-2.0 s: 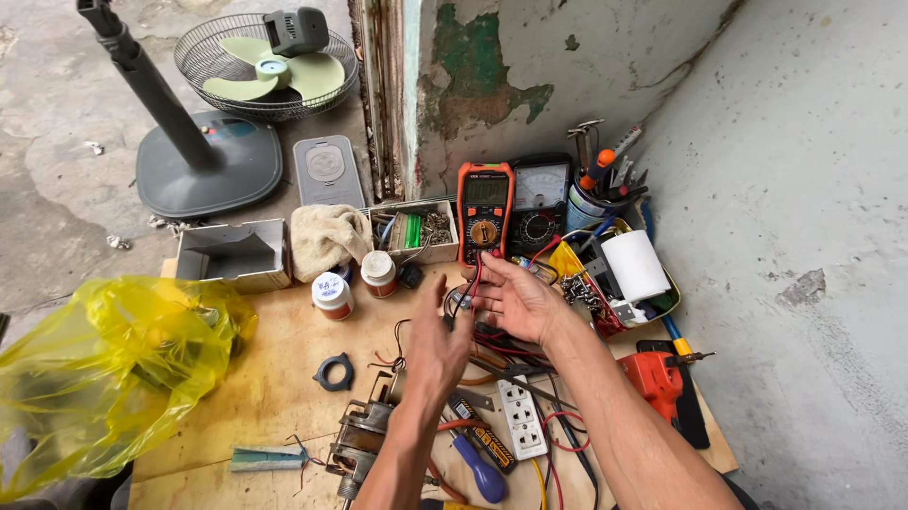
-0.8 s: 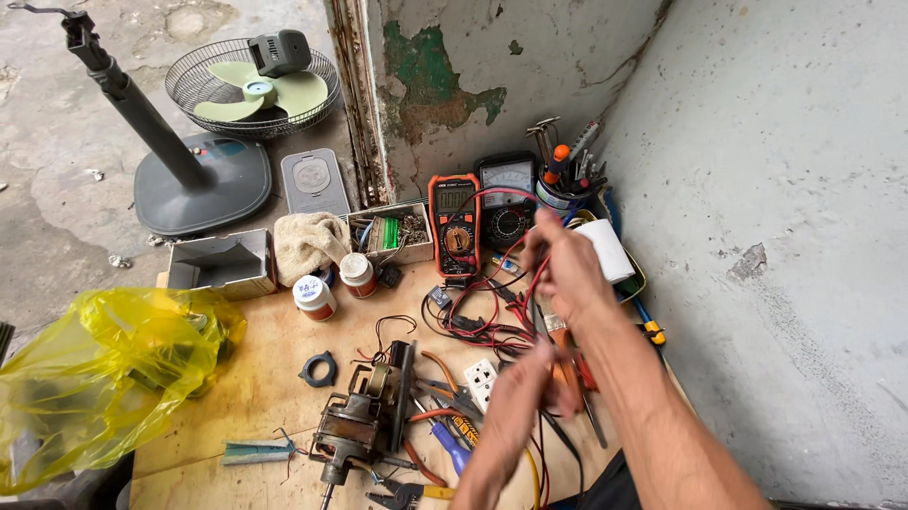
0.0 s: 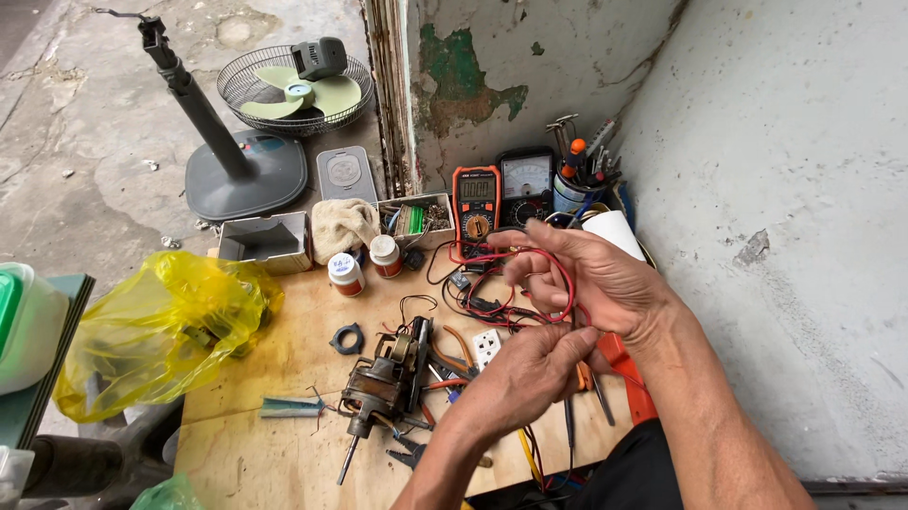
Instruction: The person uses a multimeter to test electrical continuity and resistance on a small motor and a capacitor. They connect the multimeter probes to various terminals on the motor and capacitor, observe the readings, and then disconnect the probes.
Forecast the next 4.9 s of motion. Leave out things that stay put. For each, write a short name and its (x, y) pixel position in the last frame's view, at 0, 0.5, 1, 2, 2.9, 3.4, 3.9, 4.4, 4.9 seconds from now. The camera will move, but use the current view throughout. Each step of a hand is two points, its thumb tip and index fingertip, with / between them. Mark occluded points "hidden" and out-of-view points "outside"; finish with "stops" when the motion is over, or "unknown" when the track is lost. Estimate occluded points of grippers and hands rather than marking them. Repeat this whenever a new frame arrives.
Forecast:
red multimeter probe with lead: (570, 320) (521, 339) (314, 378) (374, 374) (384, 370) (365, 385) (401, 390) (414, 360) (415, 371)
black multimeter probe with lead: hidden hidden hidden (411, 452) (390, 437) (359, 422) (386, 412) (384, 406) (337, 396)
black capacitor with red and black wires: hidden (520, 358) (520, 358) (520, 358) (427, 375) (375, 405) (382, 416) (386, 414) (368, 415)
left hand: (592, 330)/(605, 378) (517, 350)/(508, 414) (302, 386)/(293, 452) (402, 383)/(433, 385) (384, 385)/(420, 378) (392, 403)/(389, 377) (397, 431)/(374, 396) (401, 407)/(412, 381) (349, 378)/(371, 368)
right hand: (533, 226)/(490, 247) (617, 186)/(596, 181) (651, 240)/(639, 226) (403, 423)/(403, 427) (443, 391)/(436, 358) (392, 384)/(391, 379) (387, 354)/(390, 366) (382, 371)/(386, 371) (383, 383)/(381, 373)

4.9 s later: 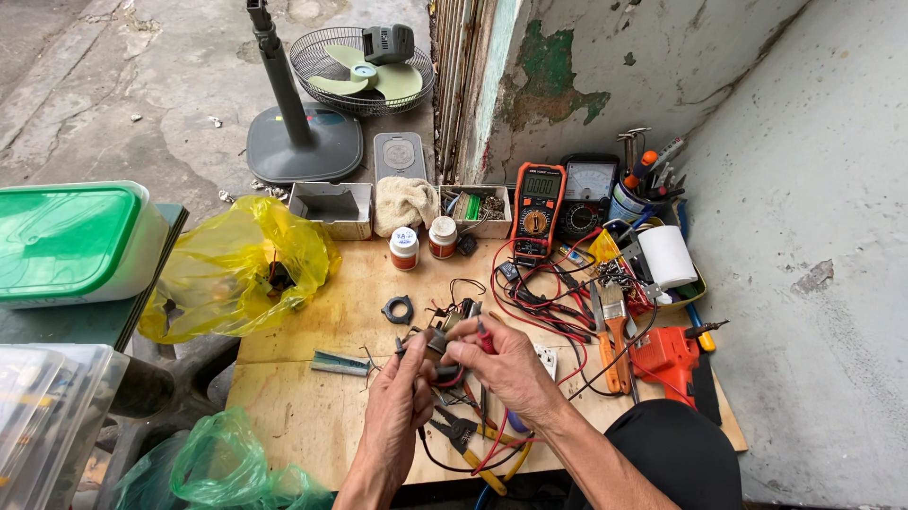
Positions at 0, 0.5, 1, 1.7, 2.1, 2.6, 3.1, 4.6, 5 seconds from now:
red multimeter probe with lead: (482, 341) (533, 269) (461, 316) (476, 377) hidden hidden hidden (493, 369) (490, 374)
black multimeter probe with lead: (404, 354) (399, 355) (379, 350) (362, 364) (387, 364) (378, 364) (397, 391) (421, 406) (440, 403)
black capacitor with red and black wires: (445, 371) (439, 355) (427, 351) (431, 372) (433, 383) (427, 376) (434, 388) (449, 387) (457, 391)
left hand: (420, 338)/(436, 334) (433, 337)/(437, 331) (417, 326)/(420, 314) (406, 334)/(408, 326) (416, 346)/(421, 343) (424, 347)/(433, 338) (395, 346)/(419, 341) (443, 361)/(454, 368) (454, 365)/(461, 379)
right hand: (451, 348)/(448, 339) (509, 269)/(514, 265) (468, 283)/(447, 313) (447, 373)/(437, 370) (463, 358)/(459, 365) (445, 369)/(442, 373) (447, 370)/(452, 374) (477, 341)/(470, 337) (471, 344)/(460, 342)

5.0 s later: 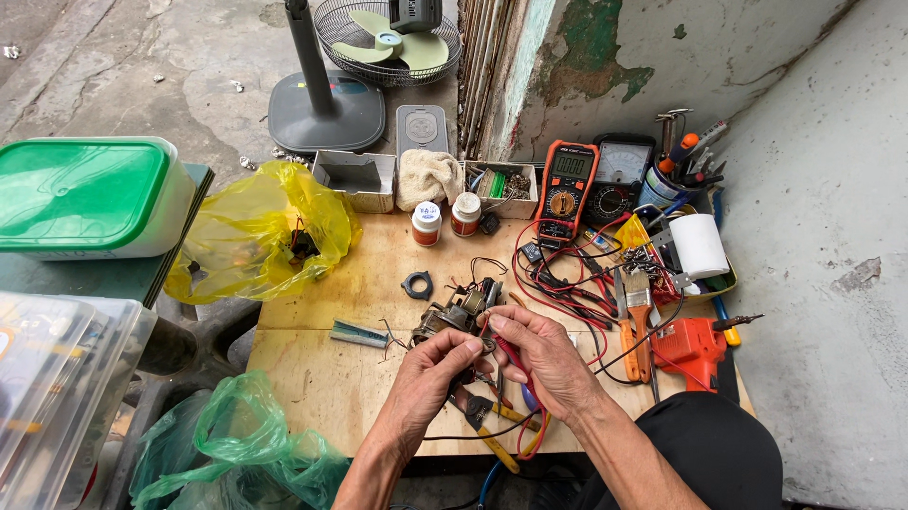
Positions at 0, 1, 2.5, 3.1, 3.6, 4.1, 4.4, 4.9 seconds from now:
red multimeter probe with lead: (511, 353) (496, 342) stops
black multimeter probe with lead: (460, 378) (459, 363) stops
black capacitor with red and black wires: (480, 367) (473, 364) (475, 350) stops
right hand: (493, 321)/(481, 319) (496, 325)/(478, 324) (496, 327)/(483, 336) stops

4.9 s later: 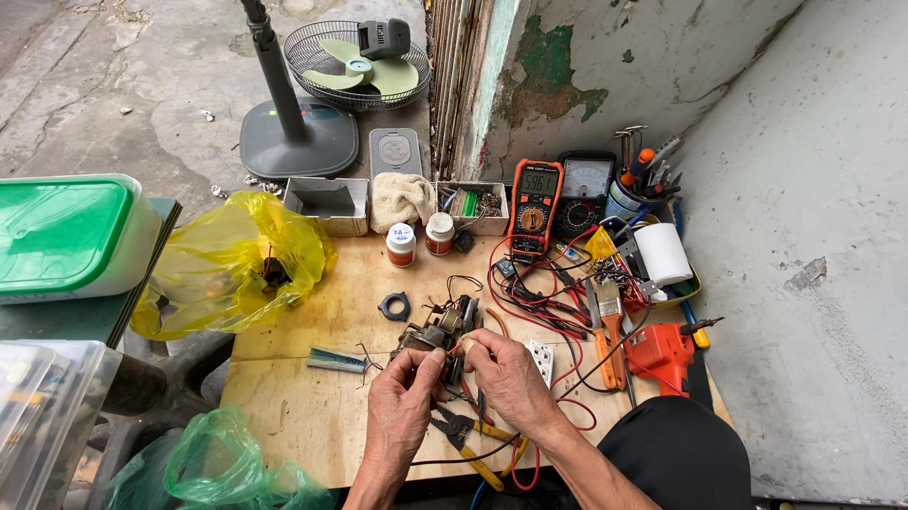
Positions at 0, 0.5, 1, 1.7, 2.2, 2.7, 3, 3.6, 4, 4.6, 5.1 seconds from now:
red multimeter probe with lead: (472, 357) (473, 357) (471, 357) (469, 356) (461, 378) (502, 351) (500, 332) (500, 274) hidden hidden hidden
black multimeter probe with lead: (436, 378) (436, 378) (434, 378) (430, 380) (403, 380) (377, 406) (386, 400) (384, 409) (384, 404) (398, 355) (439, 389)
black capacitor with red and black wires: (453, 371) (453, 371) (453, 371) (451, 370) (431, 382) (484, 335) (475, 314) (382, 278) stops
black capacitor with thin pale wires: (461, 241) (461, 241) (461, 241) (461, 241) (461, 241) (461, 241) (461, 241) (461, 241) (463, 240) (454, 350) (474, 381)
left hand: (440, 353)/(442, 377) (439, 353)/(442, 377) (440, 353)/(442, 376) (435, 351)/(439, 372) (394, 343)/(410, 350) (365, 353)/(376, 358) (374, 365)/(384, 356) (374, 373)/(376, 367) (375, 379)/(387, 368) (437, 338)/(431, 329) (474, 387)/(477, 373)
right hand: (471, 346)/(461, 361) (469, 344)/(461, 359) (467, 343)/(464, 366) (463, 343)/(468, 366) (428, 401)/(411, 378) (490, 320)/(483, 320) (476, 305)/(483, 316) (468, 273)/(467, 266) (450, 252)/(472, 240) (457, 375)/(450, 343) (480, 345)/(468, 360)

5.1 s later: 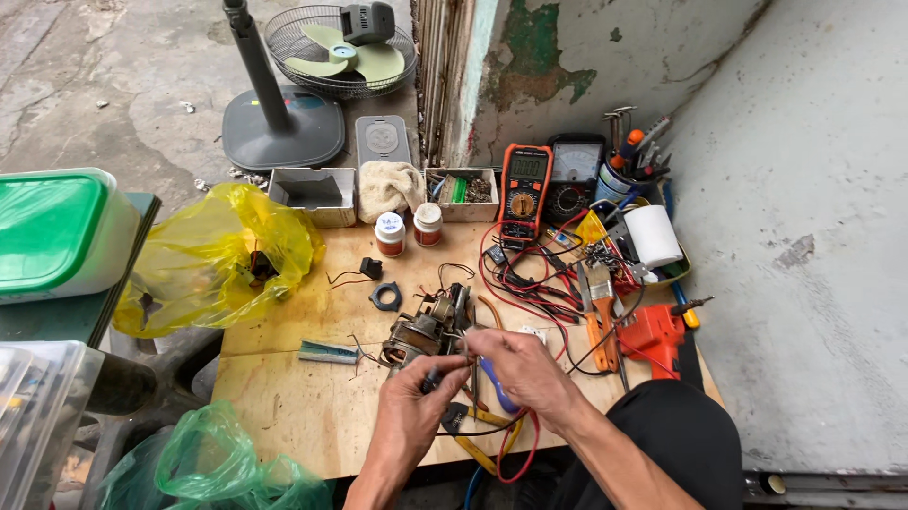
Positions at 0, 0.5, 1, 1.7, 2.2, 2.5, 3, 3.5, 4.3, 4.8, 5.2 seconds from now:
red multimeter probe with lead: hidden (513, 367) (502, 366) (494, 362) (506, 374) (498, 369) (478, 372) stops
black multimeter probe with lead: (431, 380) (427, 393) (424, 385) (425, 387) (434, 395) (423, 392) stops
left hand: (466, 377)/(469, 362) (423, 347)/(451, 359) (432, 349)/(436, 342) (432, 354)/(439, 351) (447, 360)/(457, 365) (432, 355)/(438, 354) (422, 350)/(431, 347) (421, 352)/(430, 349) (429, 353)/(432, 351) (430, 355)/(436, 347) (431, 354)/(437, 345)
right hand: (471, 335)/(460, 350) (469, 339)/(463, 348) (459, 343)/(454, 355) (464, 344)/(457, 339) (460, 345)/(457, 348) (489, 317)/(471, 320) (464, 349)/(443, 338) stops

